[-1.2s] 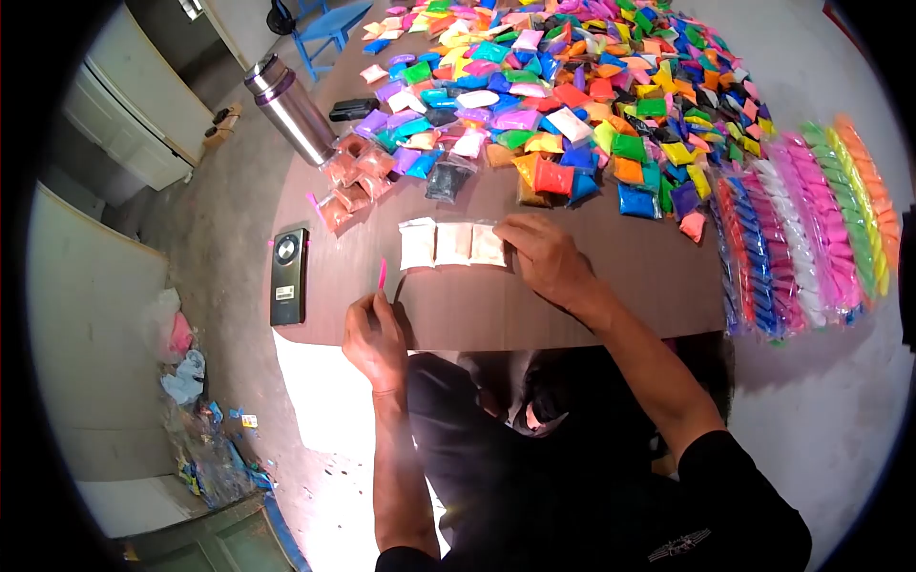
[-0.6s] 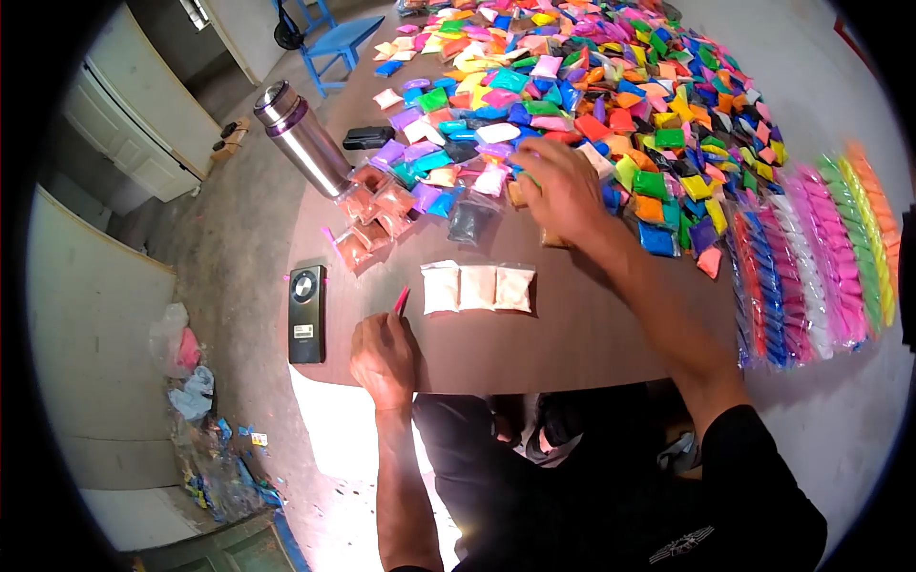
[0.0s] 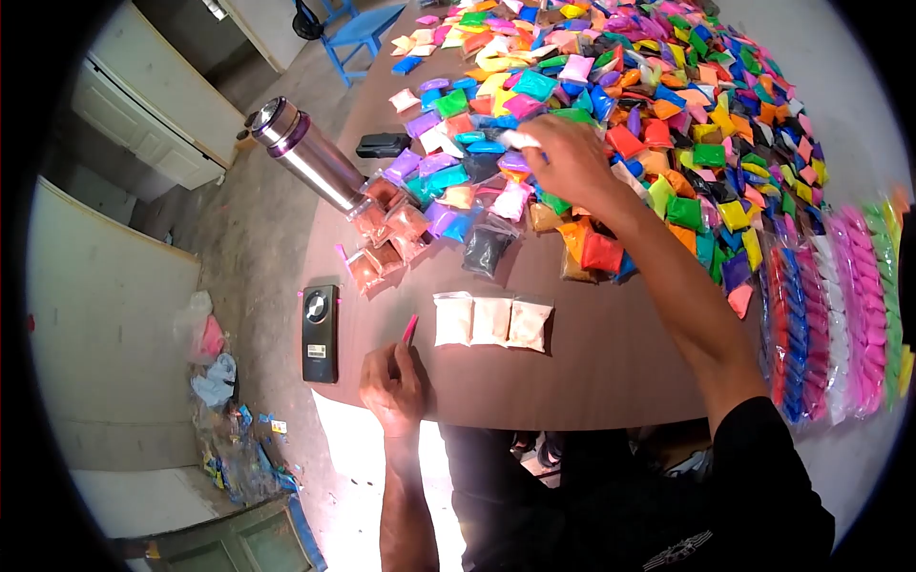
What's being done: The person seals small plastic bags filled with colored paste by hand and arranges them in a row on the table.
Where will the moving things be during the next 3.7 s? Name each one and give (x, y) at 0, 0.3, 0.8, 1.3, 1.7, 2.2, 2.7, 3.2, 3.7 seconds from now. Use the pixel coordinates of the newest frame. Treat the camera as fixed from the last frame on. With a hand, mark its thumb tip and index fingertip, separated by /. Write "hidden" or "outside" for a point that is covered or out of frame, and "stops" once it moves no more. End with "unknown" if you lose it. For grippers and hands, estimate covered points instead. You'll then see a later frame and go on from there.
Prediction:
small white paste packet: (520, 140) (576, 164) (601, 371) (611, 346) (607, 343) (602, 352) (606, 365) stops
pink plastic sculpting tool: (409, 330) (409, 333) (415, 333) (410, 350) stops
large translucent plastic bag: (358, 450) (358, 450) (358, 450) (358, 450) (358, 450) (358, 450) (358, 450) (363, 423) (336, 418)
left hand: (400, 345)/(398, 347) (400, 349)/(398, 353) (402, 359)/(394, 359) (443, 491)/(437, 486) (424, 492)/(424, 493) (447, 501)/(437, 504) (389, 410)/(346, 401) (325, 433)/(331, 427) (282, 408)/(285, 390)
right hand: (530, 151)/(524, 134) (582, 160)/(567, 162) (600, 366)/(590, 359) (617, 337)/(604, 334) (609, 337)/(601, 326) (599, 344)/(591, 336) (604, 357)/(602, 350) (604, 359)/(599, 355) (605, 361)/(602, 360)

